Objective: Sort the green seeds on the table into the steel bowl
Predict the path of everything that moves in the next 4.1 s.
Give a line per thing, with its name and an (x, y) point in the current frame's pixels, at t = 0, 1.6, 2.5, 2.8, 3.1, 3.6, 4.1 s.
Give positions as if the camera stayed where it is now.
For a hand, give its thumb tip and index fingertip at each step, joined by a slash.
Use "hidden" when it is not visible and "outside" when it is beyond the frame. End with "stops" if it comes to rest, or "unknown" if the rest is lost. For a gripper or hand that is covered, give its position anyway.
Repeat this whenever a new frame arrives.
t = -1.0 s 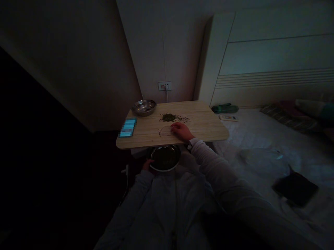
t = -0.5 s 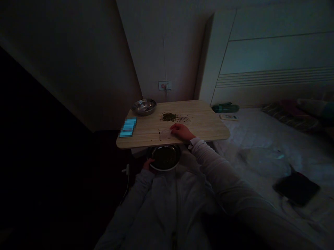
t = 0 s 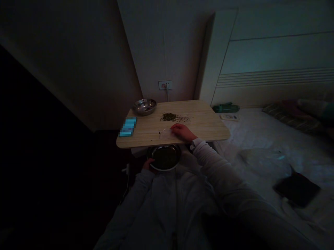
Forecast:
clear plastic scraper: (166, 134) (161, 132) (166, 126) (165, 127) (165, 128) (163, 130) (162, 132)
right hand: (172, 131)/(170, 130) (168, 128)/(164, 127) (172, 125)/(170, 123) (171, 126)/(169, 123) (171, 126)/(168, 124) (170, 128)/(167, 126) (168, 130)/(165, 128)

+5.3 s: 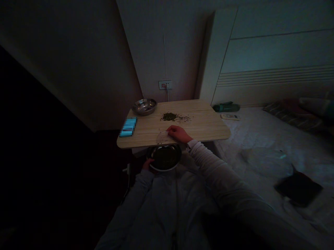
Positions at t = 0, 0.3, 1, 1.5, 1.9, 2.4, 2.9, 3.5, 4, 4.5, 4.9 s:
clear plastic scraper: (163, 137) (163, 137) (164, 136) (166, 133) (166, 135) (167, 128) (166, 128) (165, 130) (162, 133) stops
right hand: (169, 134)/(166, 132) (169, 134)/(166, 133) (169, 132)/(167, 132) (172, 130)/(170, 130) (171, 131)/(170, 131) (173, 127)/(171, 126) (174, 127)/(171, 125) (171, 128)/(169, 126) (168, 131)/(166, 129) stops

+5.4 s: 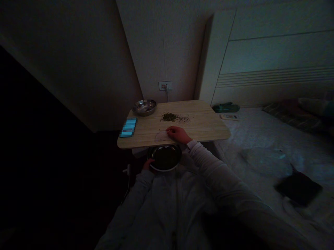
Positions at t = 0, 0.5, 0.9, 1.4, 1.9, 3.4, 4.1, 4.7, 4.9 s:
clear plastic scraper: (161, 135) (162, 136) (162, 135) (162, 134) (165, 130) (177, 124) (180, 121) (162, 123) (159, 128)
right hand: (168, 133)/(166, 132) (168, 133)/(166, 132) (169, 134)/(166, 133) (166, 135)/(167, 135) (170, 132)/(169, 132) (181, 126)/(182, 125) (183, 121)/(183, 120) (166, 124)/(164, 123) (166, 130)/(161, 127)

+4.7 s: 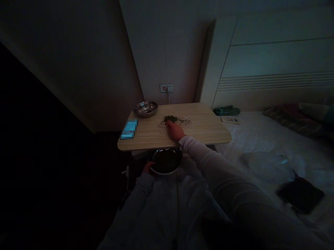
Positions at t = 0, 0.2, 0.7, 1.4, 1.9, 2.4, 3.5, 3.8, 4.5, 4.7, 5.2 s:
clear plastic scraper: (163, 126) (160, 130) (161, 137) (164, 144) (165, 145) (165, 145) (175, 124) (177, 122) (167, 130) stops
small batch of green seeds: hidden hidden hidden hidden hidden hidden (171, 122) (172, 123) (166, 129) (165, 132) (165, 133)
right hand: (168, 127)/(165, 125) (167, 133)/(162, 129) (170, 140)/(165, 138) (174, 148)/(168, 146) (175, 150)/(168, 147) (175, 149)/(167, 146) (178, 128)/(172, 124) (179, 127)/(173, 123) (175, 137)/(168, 132) (174, 139)/(168, 135) (175, 131)/(171, 129)

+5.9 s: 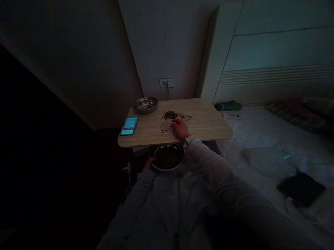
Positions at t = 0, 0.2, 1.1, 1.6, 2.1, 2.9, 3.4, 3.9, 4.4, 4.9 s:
right hand: (174, 124)/(171, 121) (174, 125)/(170, 123) (173, 125)/(170, 126) (173, 125)/(170, 126) (172, 126)/(169, 126) (172, 126)/(170, 127) stops

